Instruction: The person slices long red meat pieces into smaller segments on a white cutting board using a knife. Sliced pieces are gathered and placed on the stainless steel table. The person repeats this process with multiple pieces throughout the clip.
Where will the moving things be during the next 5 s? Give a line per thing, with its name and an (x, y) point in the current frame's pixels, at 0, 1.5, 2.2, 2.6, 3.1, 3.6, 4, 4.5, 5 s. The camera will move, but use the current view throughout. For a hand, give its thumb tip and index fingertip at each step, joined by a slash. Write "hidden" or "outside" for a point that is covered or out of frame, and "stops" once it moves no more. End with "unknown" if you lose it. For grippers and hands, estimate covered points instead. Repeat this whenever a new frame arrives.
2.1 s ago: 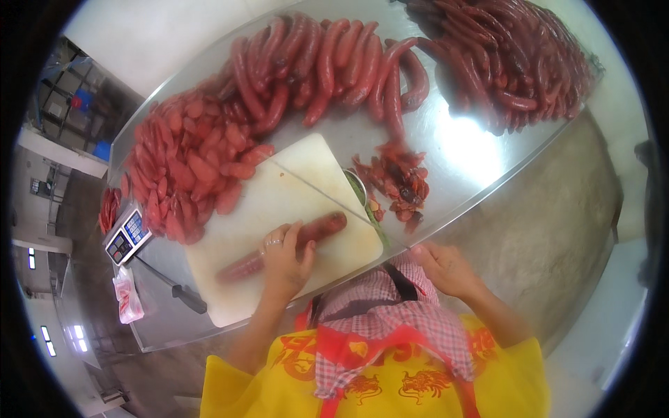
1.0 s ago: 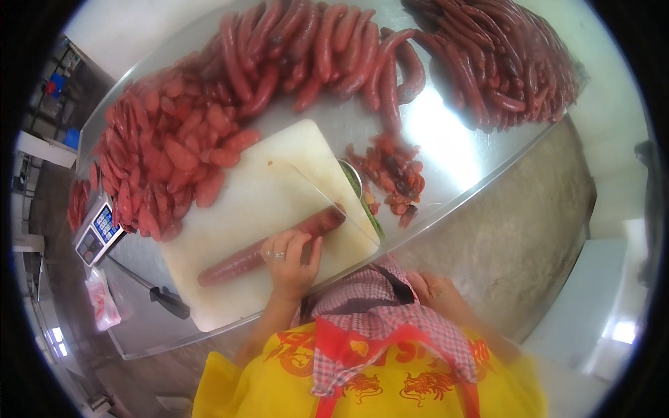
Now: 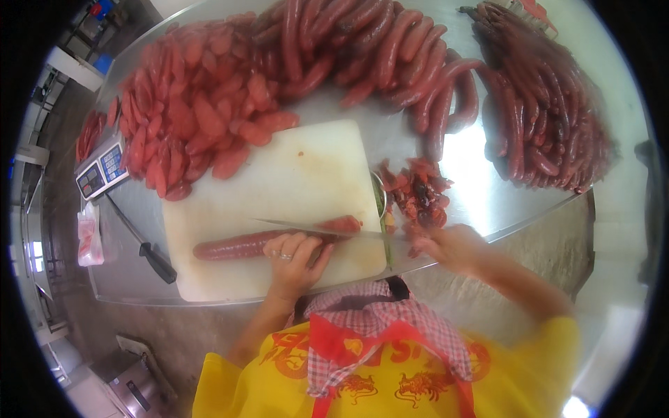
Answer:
long kitchen knife: (350, 233) (368, 253) (347, 257) (274, 231) (265, 238) (325, 266) (258, 237) (318, 266) (239, 239)
long red sausage: (277, 241) (274, 242) (270, 239) (270, 237) (266, 237) (266, 235) (263, 232) stops
left hand: (325, 248)/(319, 244) (316, 248)/(308, 243) (296, 252)/(285, 246) (286, 251)/(275, 245) (281, 252)/(269, 246) (265, 255)/(254, 249) (259, 254)/(249, 249) (251, 256)/(240, 250) (253, 254)/(241, 249)
right hand: (412, 244)/(428, 246) (430, 271)/(446, 273) (409, 275)/(428, 278) (330, 248)/(358, 254) (317, 254)/(350, 261) (388, 288)/(415, 291) (300, 256)/(330, 258) (393, 295)/(420, 298) (269, 253)/(302, 255)

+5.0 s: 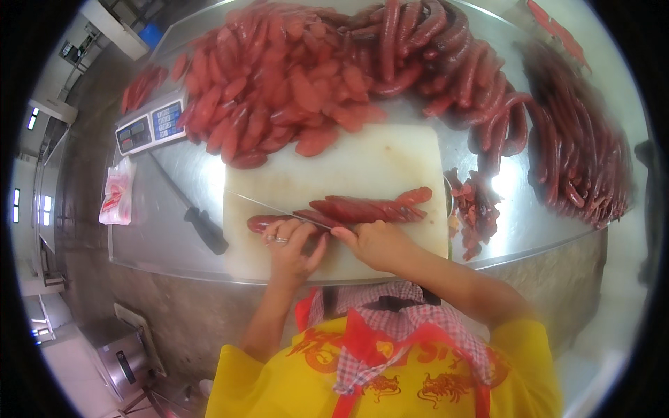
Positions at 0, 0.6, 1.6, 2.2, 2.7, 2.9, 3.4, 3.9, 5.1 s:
long kitchen knife: (306, 219) (367, 252) (333, 228) (326, 239) (361, 255) (380, 269) (306, 234) (439, 204) (385, 103)
long red sausage: (333, 214) (333, 216) (347, 212) (347, 214) (348, 214) (348, 213) (348, 213) (350, 208) (261, 15)
left hand: (320, 236)/(313, 229) (298, 240)/(295, 230) (316, 245)/(302, 233) (317, 248)/(313, 240) (304, 246)/(300, 238) (306, 248)/(301, 238) (305, 244)/(301, 239) (318, 219)/(293, 207) (275, 22)/(248, 11)
right hand: (341, 237)/(366, 245) (436, 280)/(457, 290) (390, 253)/(407, 264) (375, 265)/(401, 269) (424, 282)/(437, 288) (446, 299)/(464, 305) (339, 251)/(363, 260) (473, 235)/(468, 274) (418, 134)/(409, 179)

